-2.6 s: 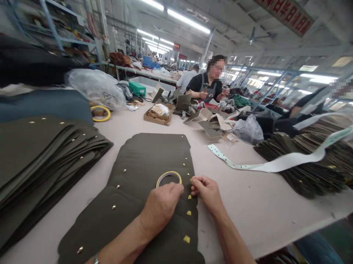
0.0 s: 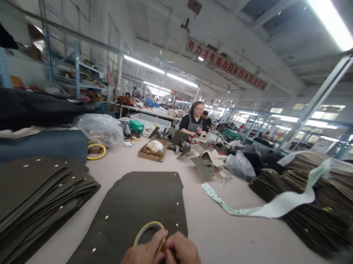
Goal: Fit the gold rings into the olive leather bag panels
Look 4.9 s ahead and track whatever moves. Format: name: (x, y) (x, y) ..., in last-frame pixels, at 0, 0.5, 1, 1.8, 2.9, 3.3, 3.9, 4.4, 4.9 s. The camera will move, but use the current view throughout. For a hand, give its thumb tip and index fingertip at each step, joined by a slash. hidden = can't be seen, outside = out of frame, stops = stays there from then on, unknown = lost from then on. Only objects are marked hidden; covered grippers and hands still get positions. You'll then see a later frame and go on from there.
yellow tape roll: (150, 238) (149, 228) (149, 219) (152, 232) (153, 233) (154, 233) (157, 232) (156, 233) (158, 228)

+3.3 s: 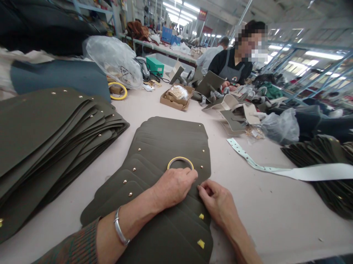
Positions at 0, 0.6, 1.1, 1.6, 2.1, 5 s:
left hand: (193, 180)/(193, 181) (195, 181)/(203, 166) (194, 181)/(196, 181) (200, 179)/(197, 185) (192, 179)/(191, 182) unknown
right hand: (201, 187)/(201, 194) (205, 182)/(200, 176) (202, 181)/(198, 183) (200, 174)/(199, 178) (205, 175)/(203, 177) unknown

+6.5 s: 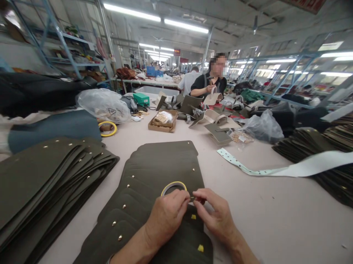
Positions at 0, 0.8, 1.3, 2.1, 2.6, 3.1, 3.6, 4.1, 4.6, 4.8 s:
left hand: (186, 200)/(189, 204) (187, 203)/(189, 208) (189, 201)/(189, 209) (185, 203)/(185, 205) (187, 203)/(186, 205) (187, 203)/(186, 205) (187, 203)/(187, 205) (180, 196)/(184, 200) (180, 198)/(187, 202) (186, 198)/(193, 190)
right hand: (198, 203)/(193, 198) (191, 198)/(194, 205) (189, 198)/(193, 205) (202, 192)/(203, 200) (199, 192)/(198, 196) (199, 192)/(200, 197) (201, 189)/(202, 185) (199, 192)/(195, 195) (203, 211)/(196, 213) (199, 202)/(195, 202)

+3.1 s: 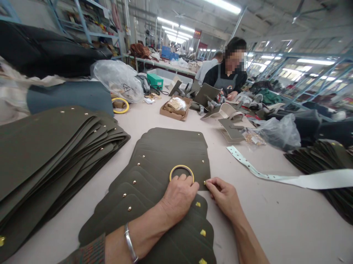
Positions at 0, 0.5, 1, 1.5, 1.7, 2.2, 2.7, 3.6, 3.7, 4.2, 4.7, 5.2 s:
left hand: (194, 190)/(193, 192) (194, 189)/(193, 191) (186, 182)/(190, 187) (189, 184)/(195, 189) (197, 185)/(204, 179) (199, 189)/(204, 174) (198, 185)/(196, 190) (195, 189)/(193, 190) (194, 189)/(194, 191) (193, 187)/(194, 189) (193, 180)/(195, 181) (197, 185)/(202, 170)
right hand: (207, 182)/(206, 186) (209, 180)/(210, 176) (206, 182)/(201, 184) (208, 200)/(201, 200) (207, 192)/(203, 191) (204, 188)/(198, 187) (204, 187)/(201, 190) (203, 175)/(202, 177) (204, 174)/(205, 170) (204, 176)/(202, 179) (205, 189)/(201, 193) (204, 185)/(199, 180)

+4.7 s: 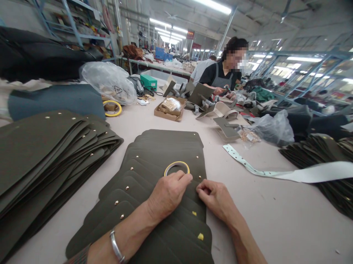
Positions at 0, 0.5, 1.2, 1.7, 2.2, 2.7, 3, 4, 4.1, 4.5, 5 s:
yellow tape roll: (177, 172) (181, 177) (180, 176) (191, 181) (180, 176) (179, 176) (179, 174) (182, 175) (181, 175) (179, 173) (178, 173)
left hand: (188, 183)/(190, 183) (193, 187)/(196, 171) (193, 186)/(191, 192) (200, 197)/(197, 203) (191, 191)/(190, 193) (191, 191)/(190, 193) (191, 188)/(190, 189) (194, 187)/(196, 172) (193, 187)/(196, 173) (190, 184)/(191, 186) (190, 185)/(189, 188)
right hand: (201, 190)/(197, 194) (200, 187)/(194, 182) (201, 188)/(197, 191) (205, 178)/(204, 182) (202, 177)/(202, 181) (203, 175)/(203, 174) (201, 177)/(199, 180) (199, 186)/(193, 181) (198, 186)/(192, 185) (199, 187)/(194, 189) (202, 173)/(201, 175)

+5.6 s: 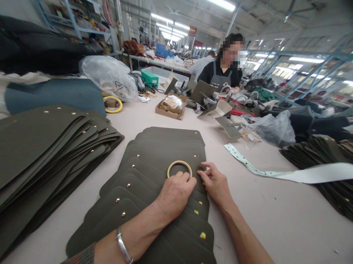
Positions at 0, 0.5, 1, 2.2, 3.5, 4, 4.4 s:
yellow tape roll: (180, 172) (178, 172) (180, 170) (174, 164) (173, 170) (175, 167) (180, 171)
left hand: (190, 186)/(190, 187) (191, 183)/(190, 184) (192, 182)/(198, 171) (185, 173)/(186, 176) (184, 180)/(186, 182) (184, 178)/(187, 180) (190, 182)/(199, 166)
right hand: (200, 172)/(201, 167) (200, 172)/(197, 174) (199, 180)/(195, 175) (205, 169)/(202, 171) (197, 185)/(196, 189) (195, 190)/(192, 194) (200, 181)/(196, 176)

